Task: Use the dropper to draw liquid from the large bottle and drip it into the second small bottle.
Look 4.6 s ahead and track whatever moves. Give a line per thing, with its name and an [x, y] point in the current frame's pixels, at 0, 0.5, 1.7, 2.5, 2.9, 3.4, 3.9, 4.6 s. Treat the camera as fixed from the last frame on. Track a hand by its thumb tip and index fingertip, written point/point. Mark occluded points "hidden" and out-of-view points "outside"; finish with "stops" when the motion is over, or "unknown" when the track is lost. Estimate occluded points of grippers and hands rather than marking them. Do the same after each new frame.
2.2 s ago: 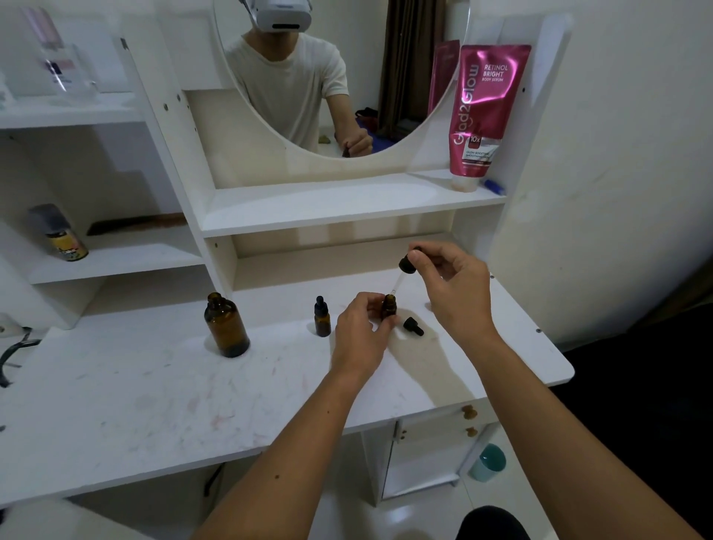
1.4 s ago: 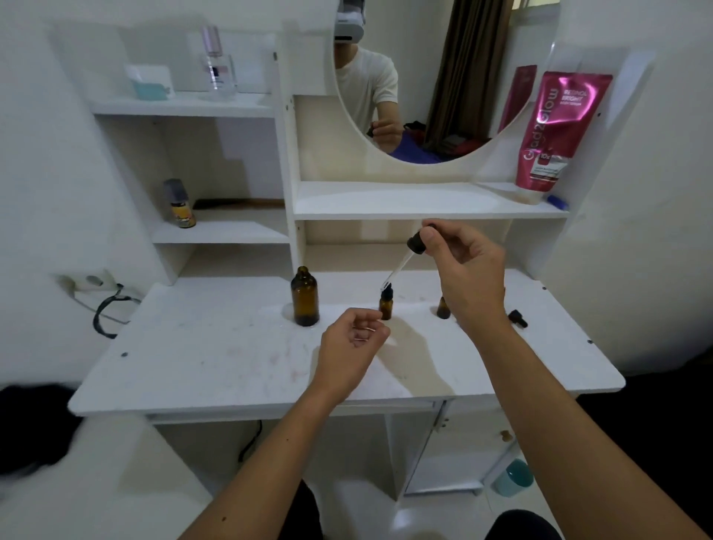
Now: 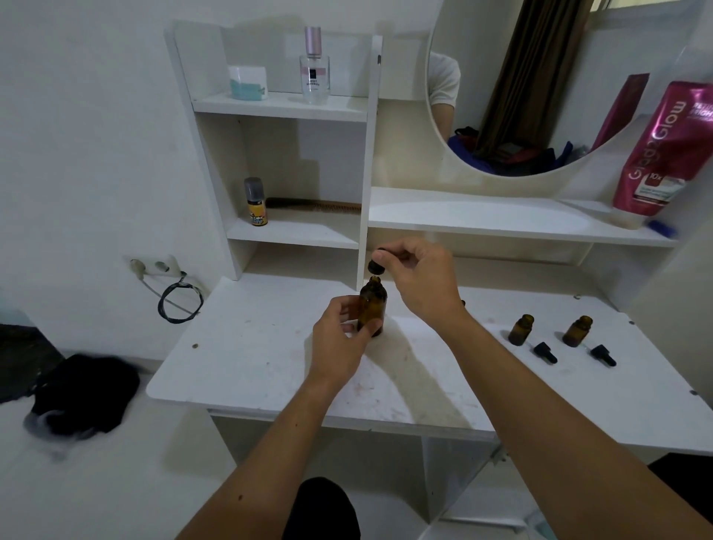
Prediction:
large glass dropper with black cap: [377, 266] [377, 265] [495, 257] [589, 286] [572, 292] [563, 294] [572, 288] [548, 265]
left hand: [377, 317]/[358, 297] [377, 317]/[358, 297] [444, 351]/[427, 329] [534, 335]/[517, 309] [531, 336]/[523, 322] [527, 336]/[523, 323] [530, 337]/[518, 318] [472, 356]/[463, 340]
right hand: [378, 256]/[378, 251] [379, 256]/[377, 250] [510, 247]/[508, 237] [607, 278]/[604, 271] [585, 283]/[583, 282] [573, 284]/[572, 286] [587, 280]/[586, 275] [564, 256]/[563, 248]

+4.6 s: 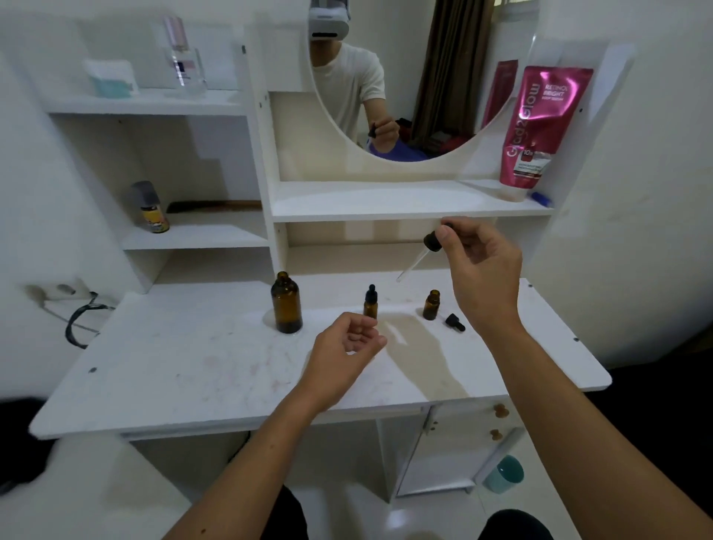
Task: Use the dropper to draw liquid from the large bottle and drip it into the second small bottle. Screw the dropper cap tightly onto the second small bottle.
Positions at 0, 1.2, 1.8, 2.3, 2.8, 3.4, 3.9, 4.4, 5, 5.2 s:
large glass dropper with black cap: [433, 242] [286, 243] [284, 277] stops
small black dropper cap: [455, 323] [455, 323] [455, 323] [455, 323] [454, 322] [454, 322] [475, 306] [458, 286] [435, 291] [434, 292]
left hand: [383, 336]/[374, 322] [293, 314]/[272, 297] [294, 313]/[273, 295] [297, 318]/[261, 303] [390, 332]/[372, 316] [433, 311]/[422, 292] [437, 308]/[432, 295] [436, 309]/[432, 296] stops
right hand: [443, 231]/[443, 224] [289, 232]/[289, 225] [283, 265]/[285, 255] [324, 272]/[328, 260] [433, 306]/[438, 292] [446, 328]/[458, 315] [471, 313]/[473, 299] [458, 294]/[452, 281] [434, 291]/[438, 285] [436, 293]/[435, 285]

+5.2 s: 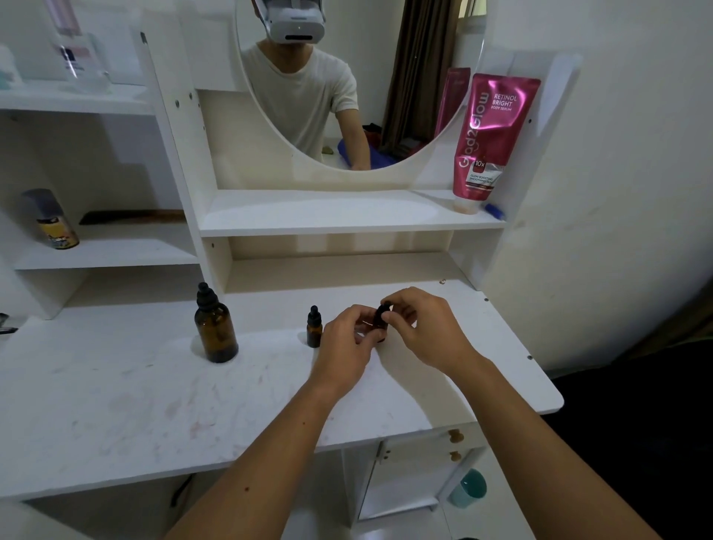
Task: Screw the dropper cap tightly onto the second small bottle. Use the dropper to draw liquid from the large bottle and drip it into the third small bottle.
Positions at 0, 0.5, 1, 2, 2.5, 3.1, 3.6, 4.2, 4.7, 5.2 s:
left hand: [381, 329]/[380, 315] [378, 328]/[381, 315] [375, 329]/[380, 315] [377, 329]/[380, 314] [378, 328]/[379, 313] [377, 328]/[379, 314] [379, 326]/[377, 313] [374, 331]/[365, 307] [292, 360]/[281, 345] [232, 343]/[200, 314]
right hand: [385, 313]/[384, 304] [385, 314]/[382, 301] [380, 315]/[386, 304] [379, 314]/[385, 299] [386, 314]/[392, 304] [384, 313]/[383, 298] [380, 316]/[378, 307] [376, 318]/[382, 300] [319, 294]/[327, 272] [200, 294]/[208, 280]

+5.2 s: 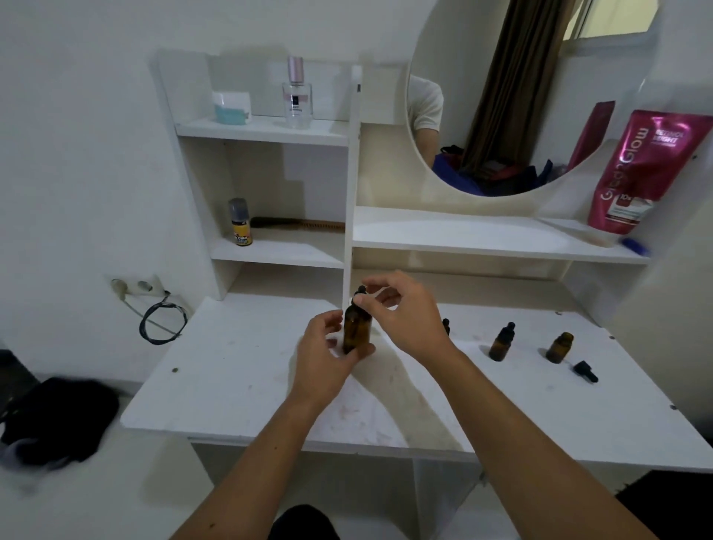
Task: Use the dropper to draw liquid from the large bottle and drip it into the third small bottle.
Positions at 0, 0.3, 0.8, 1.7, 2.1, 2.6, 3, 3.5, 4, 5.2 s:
large glass dropper with black cap: [361, 296] [361, 299] [363, 286] [463, 261] [601, 303] [634, 315] [623, 311] [605, 310] [617, 307] [397, 262]
left hand: [373, 342]/[344, 312] [368, 340]/[350, 317] [370, 340]/[348, 317] [417, 357]/[380, 337] [549, 385]/[521, 359] [580, 363]/[552, 333] [564, 348]/[555, 335] [562, 349]/[556, 337] [571, 355]/[552, 333] [362, 344]/[335, 323]
right hand: [359, 296]/[363, 284] [364, 291]/[364, 292] [367, 278]/[364, 272] [479, 254]/[478, 244] [624, 296]/[621, 291] [653, 311]/[653, 309] [644, 307]/[644, 305] [621, 302]/[620, 301] [636, 301]/[636, 296] [409, 255]/[407, 246]

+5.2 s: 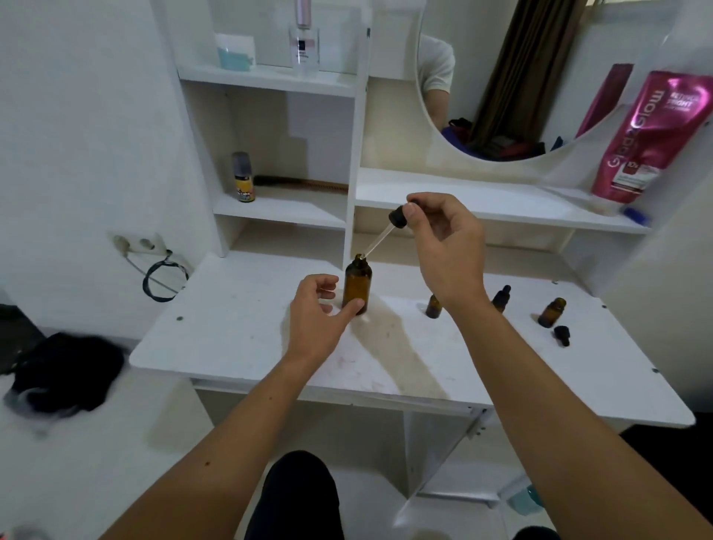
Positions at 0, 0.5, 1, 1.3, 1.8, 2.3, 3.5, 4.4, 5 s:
large glass dropper with black cap: [399, 217] [370, 228] [362, 247] [362, 241] [395, 206] [490, 237] [612, 274] [615, 267] [543, 243]
left hand: [361, 300]/[336, 280] [369, 292]/[346, 272] [370, 293]/[347, 273] [371, 294]/[346, 273] [371, 293]/[343, 274] [433, 325]/[407, 304] [560, 312]/[551, 297] [558, 311]/[537, 289] [480, 326]/[471, 312]
right hand: [411, 209]/[410, 201] [377, 219]/[376, 212] [366, 237]/[366, 236] [365, 232]/[364, 225] [406, 197]/[403, 189] [506, 230]/[502, 220] [627, 270]/[624, 263] [631, 262]/[628, 254] [560, 237]/[558, 227]

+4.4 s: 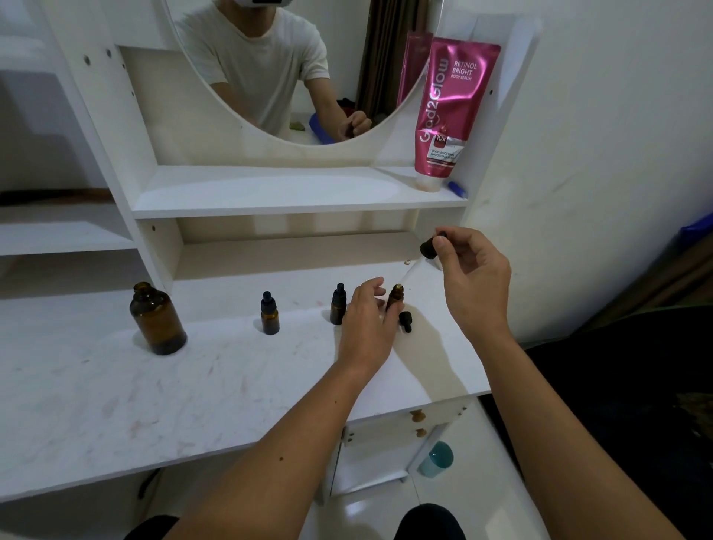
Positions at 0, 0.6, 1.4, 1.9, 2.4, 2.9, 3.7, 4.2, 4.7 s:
large glass dropper with black cap: [429, 248] [334, 241] [137, 233] [139, 231] [140, 278] [130, 263] [216, 238] [374, 254] [450, 258]
left hand: [398, 299]/[380, 278] [306, 339]/[298, 324] [167, 329]/[129, 306] [166, 328]/[137, 308] [168, 329]/[137, 310] [166, 327]/[138, 307] [165, 335]/[120, 315] [307, 343]/[279, 323] [411, 325]/[384, 294]
right hand: [440, 242]/[438, 233] [347, 232]/[346, 220] [146, 220]/[148, 208] [146, 217]/[148, 206] [144, 266]/[145, 263] [136, 251]/[137, 242] [228, 227]/[227, 215] [389, 244]/[385, 232] [463, 251]/[461, 241]

